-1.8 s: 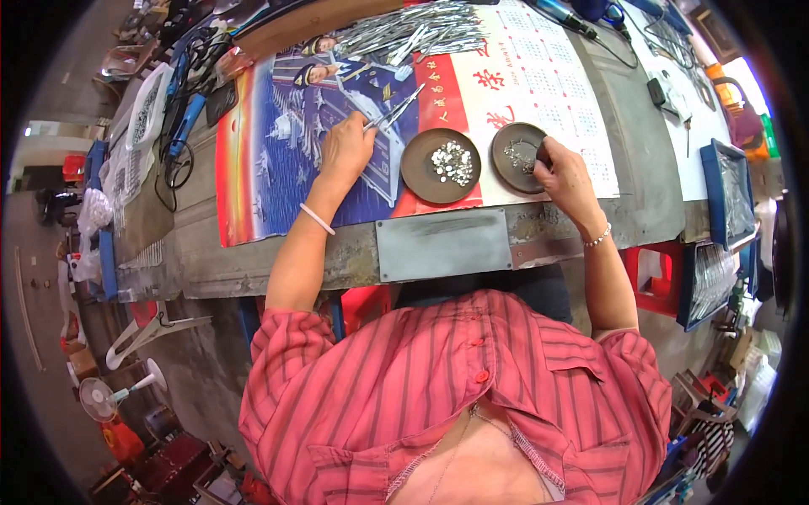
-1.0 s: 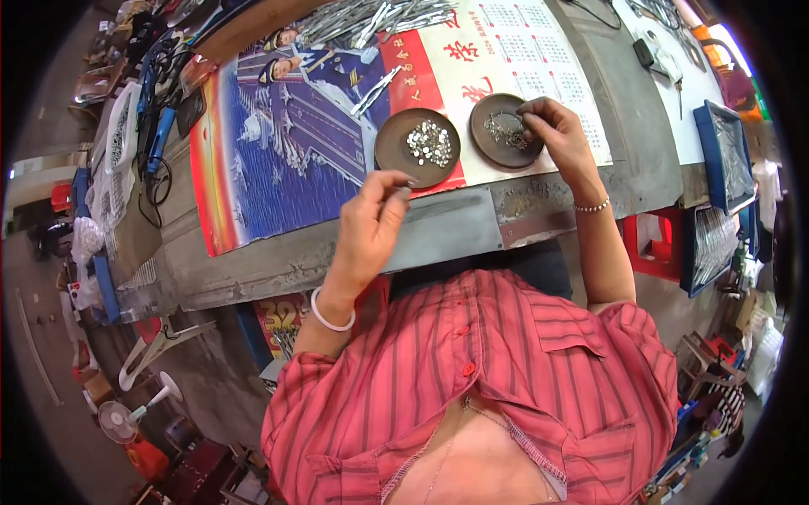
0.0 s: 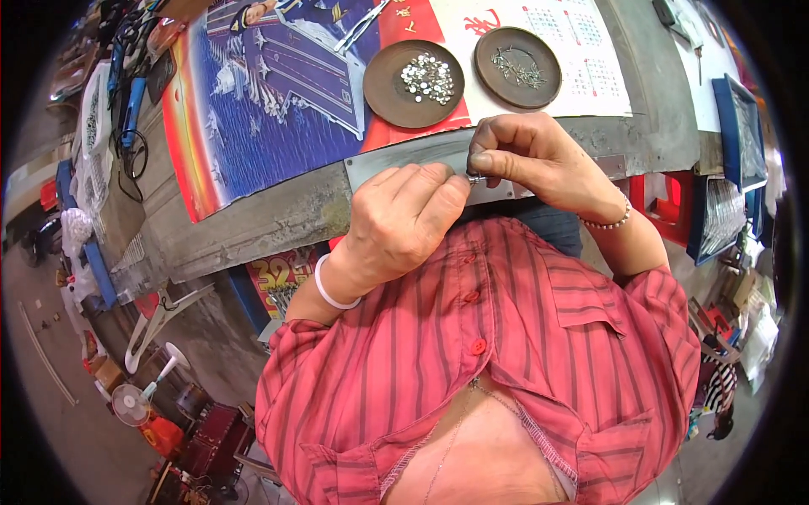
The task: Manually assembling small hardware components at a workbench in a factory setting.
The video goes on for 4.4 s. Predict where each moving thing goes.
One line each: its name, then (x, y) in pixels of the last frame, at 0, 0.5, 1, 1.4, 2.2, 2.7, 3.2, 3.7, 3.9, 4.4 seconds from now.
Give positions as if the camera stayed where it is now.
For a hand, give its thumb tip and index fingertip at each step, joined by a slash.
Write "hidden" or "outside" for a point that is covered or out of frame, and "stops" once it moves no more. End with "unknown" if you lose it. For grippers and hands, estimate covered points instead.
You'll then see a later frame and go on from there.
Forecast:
slender metal tweezer-like tool: (470, 179) (456, 188) hidden hidden (414, 164) (404, 168) (407, 156) (399, 140) (414, 142) (441, 157)
left hand: (451, 200)/(457, 181) (447, 197)/(447, 185) (429, 193)/(430, 183) (431, 177)/(430, 174) (402, 175)/(410, 158) (396, 176)/(400, 160) (402, 164)/(406, 150) (394, 149)/(397, 134) (408, 155)/(414, 138) (438, 174)/(447, 149)
right hand: (475, 162)/(486, 172) (473, 190)/(481, 176) (453, 189)/(465, 176) (452, 183)/(467, 173) (464, 115)/(464, 100) (439, 119)/(434, 110) (442, 143)/(444, 132) (438, 137)/(446, 128) (452, 160)/(453, 150) (454, 168)/(455, 156)

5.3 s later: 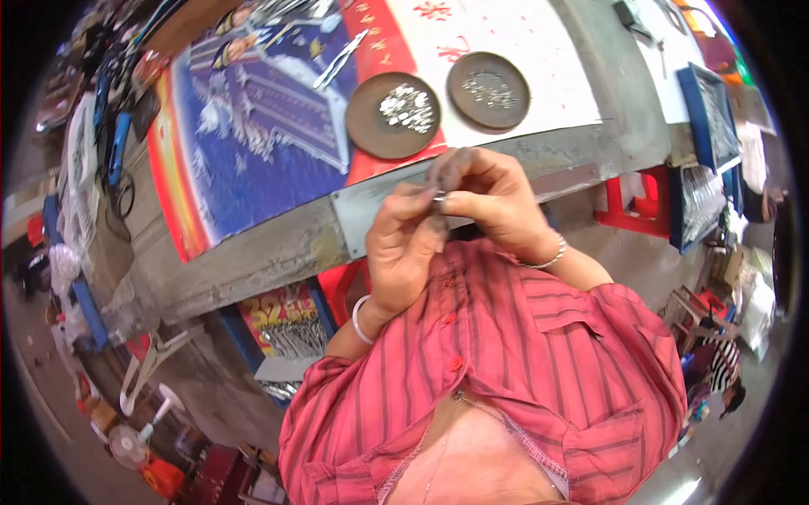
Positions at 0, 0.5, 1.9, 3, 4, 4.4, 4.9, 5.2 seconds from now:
slender metal tweezer-like tool: (437, 198) (434, 180) (456, 184) (442, 188) (422, 184) (464, 167) (440, 188) (449, 191)
left hand: (438, 224)/(432, 195) (436, 209)/(431, 184) (451, 211)/(448, 185) (432, 215)/(428, 194) (405, 202)/(418, 187) (430, 184)/(452, 171) (436, 197)/(441, 175) (442, 212)/(445, 180)
right hand: (442, 206)/(453, 191) (438, 185)/(447, 178) (458, 153)/(489, 103) (455, 151)/(483, 119) (517, 158)/(525, 160) (513, 159)/(523, 159) (482, 186)/(487, 178) (453, 202)/(462, 191)

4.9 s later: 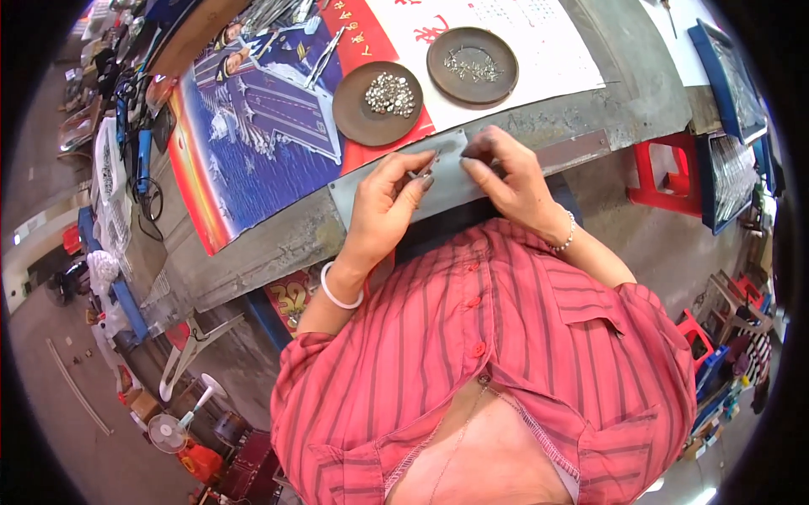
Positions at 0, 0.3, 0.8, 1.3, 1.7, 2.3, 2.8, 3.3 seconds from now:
left hand: (424, 178)/(428, 156) (421, 192)/(423, 160) (420, 193)/(407, 164) (422, 196)/(410, 166) (416, 202)/(403, 174) (422, 199)/(411, 172) (427, 194)/(427, 154) (410, 197)/(404, 179)
right hand: (470, 163)/(476, 154) (432, 181)/(440, 169) (410, 173)/(424, 168) (415, 174)/(427, 168) (419, 187)/(427, 175) (419, 181)/(428, 170) (439, 154)/(439, 157) (415, 177)/(421, 173)

